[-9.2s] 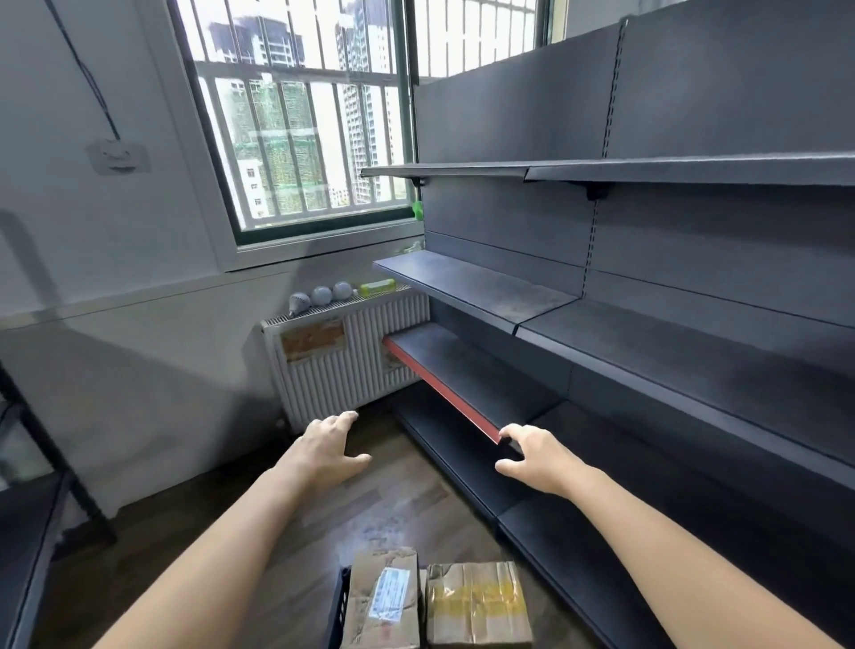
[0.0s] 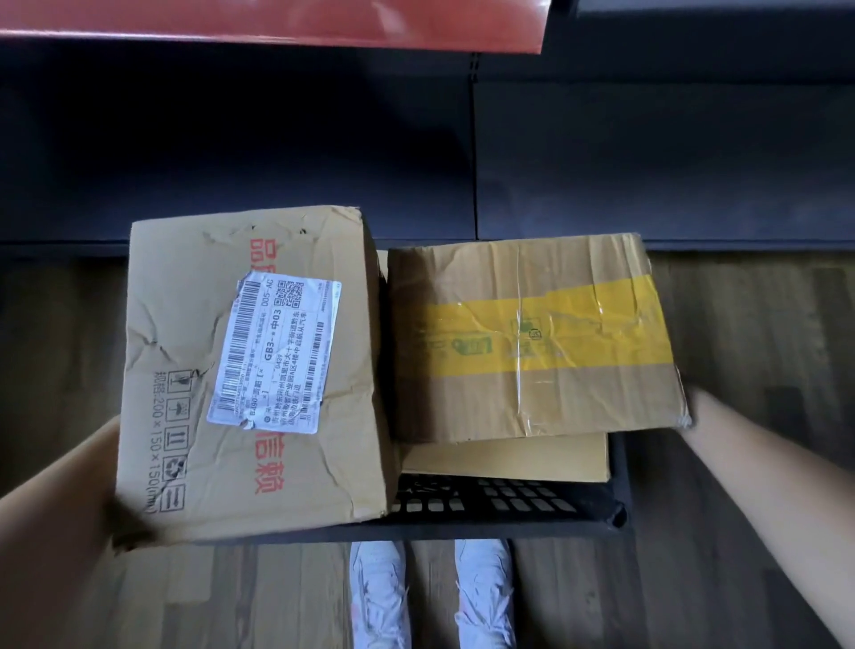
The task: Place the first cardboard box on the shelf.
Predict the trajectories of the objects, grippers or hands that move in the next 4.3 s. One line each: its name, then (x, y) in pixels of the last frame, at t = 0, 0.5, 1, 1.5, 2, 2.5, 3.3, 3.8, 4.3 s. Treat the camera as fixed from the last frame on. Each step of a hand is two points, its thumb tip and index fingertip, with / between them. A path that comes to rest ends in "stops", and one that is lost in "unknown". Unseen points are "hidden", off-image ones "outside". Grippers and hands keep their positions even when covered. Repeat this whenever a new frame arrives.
cardboard box with white label and red print: hidden hidden (270, 368) (270, 368) (268, 361) outside hidden hidden hidden

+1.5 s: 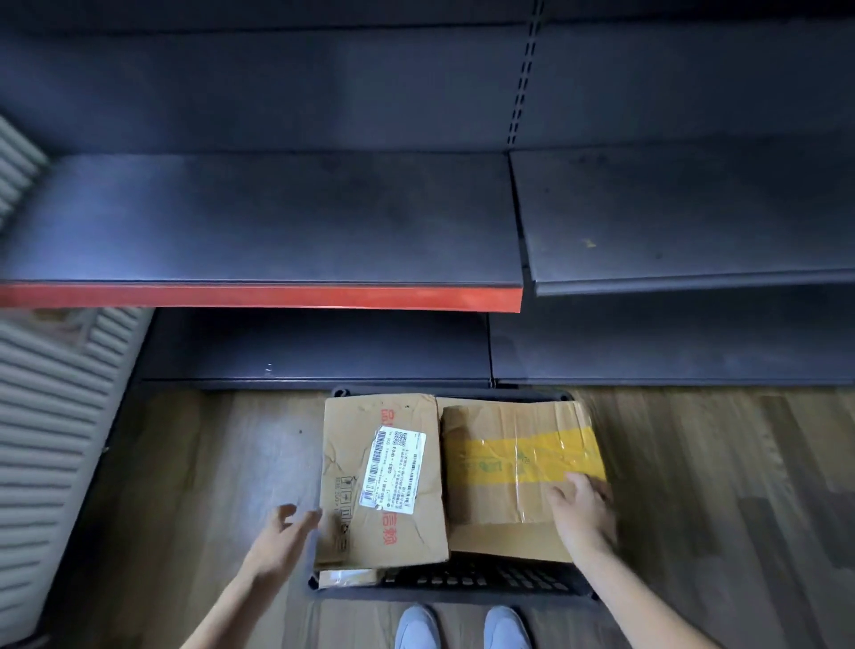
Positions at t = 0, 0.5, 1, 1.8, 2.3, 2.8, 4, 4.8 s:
cardboard box with white label and red print: (382, 479) (382, 477) (328, 425) hidden hidden hidden hidden hidden
left hand: (321, 506)/(299, 511) (356, 518)/(340, 486) (295, 489)/(270, 442) unknown
right hand: (551, 486)/(562, 477) (404, 506)/(426, 486) (361, 462)/(374, 434) unknown

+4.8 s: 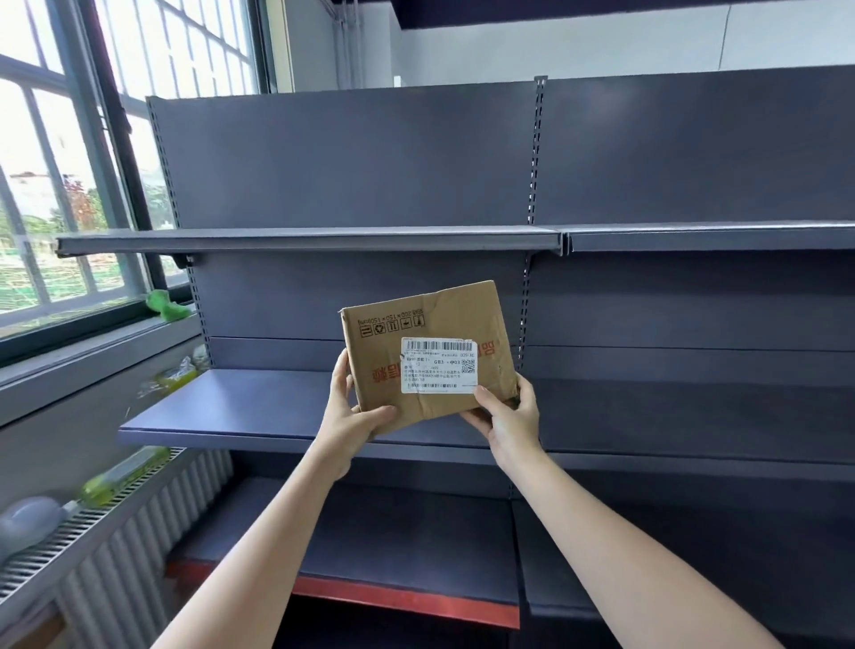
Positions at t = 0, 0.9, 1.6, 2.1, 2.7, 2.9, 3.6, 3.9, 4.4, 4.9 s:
cardboard box with white label and red print: (430, 356) (420, 393) (423, 389) (380, 386) (375, 375) (378, 375) (387, 372) (386, 371) (372, 372) (372, 372)
left hand: (397, 414)/(361, 343) (372, 433)/(355, 368) (387, 416)/(371, 361) (336, 397)/(322, 363) (335, 392)/(322, 363) (335, 395)/(324, 364) (348, 387)/(337, 362) (348, 391)/(336, 362) (341, 405)/(326, 376) (374, 506)/(351, 465)
right hand: (472, 391)/(494, 369) (462, 422)/(489, 374) (460, 412)/(485, 372) (397, 404)/(423, 372) (382, 394)/(406, 368) (384, 393)/(407, 367) (392, 390)/(415, 365) (395, 392)/(418, 365) (412, 411)/(439, 383) (458, 500)/(485, 461)

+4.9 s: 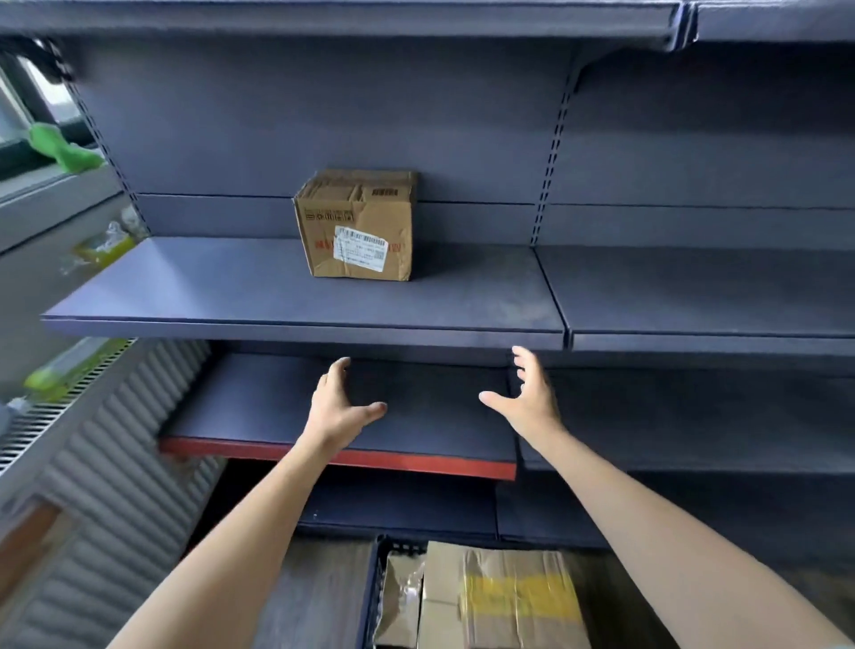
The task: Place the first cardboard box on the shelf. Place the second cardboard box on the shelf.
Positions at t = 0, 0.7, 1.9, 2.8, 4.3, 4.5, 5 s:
cardboard box with yellow tape: (521, 602) (521, 602) (522, 598) (506, 538) (469, 295) (468, 304) (436, 293)
left hand: (383, 405)/(349, 359) (436, 581)/(406, 522) outside/(465, 586) (472, 573)/(464, 529) (304, 319)/(306, 315) (327, 334)/(315, 305) (422, 362)/(344, 267)
right hand: (480, 394)/(510, 350) (543, 580)/(575, 531) (547, 641)/(582, 593) (535, 585)/(570, 545) (521, 382)/(586, 299) (516, 380)/(571, 304) (489, 361)/(511, 297)

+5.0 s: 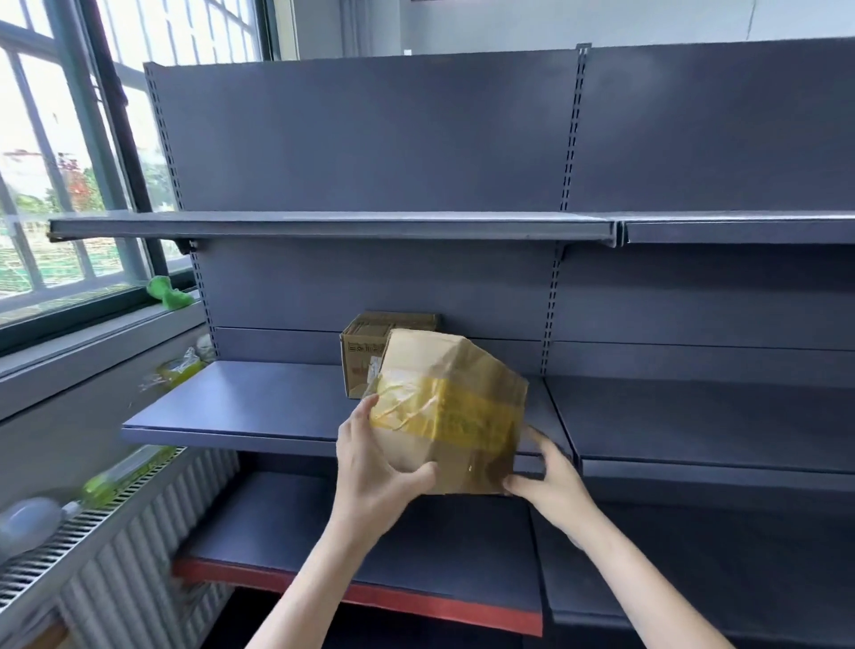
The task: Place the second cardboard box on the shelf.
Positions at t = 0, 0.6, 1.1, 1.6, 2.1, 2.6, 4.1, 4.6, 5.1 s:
cardboard box with yellow tape: (448, 412) (492, 423) (503, 425) (520, 427) (512, 448) (484, 479) (485, 443) (470, 408) (444, 403)
left hand: (436, 467)/(382, 391) (493, 530)/(483, 439) (507, 532)/(484, 438) (501, 477)/(461, 394) (397, 426)/(364, 384) (412, 490)/(406, 432) (408, 445)/(397, 371) (454, 476)/(395, 401) (422, 466)/(376, 393)
right hand: (494, 474)/(512, 419) (504, 419)/(539, 405) (494, 427)/(556, 390) (513, 425)/(576, 388) (585, 488)/(595, 399) (570, 502)/(565, 405) (513, 492)/(557, 443) (480, 475)/(529, 454) (493, 467)/(538, 424)

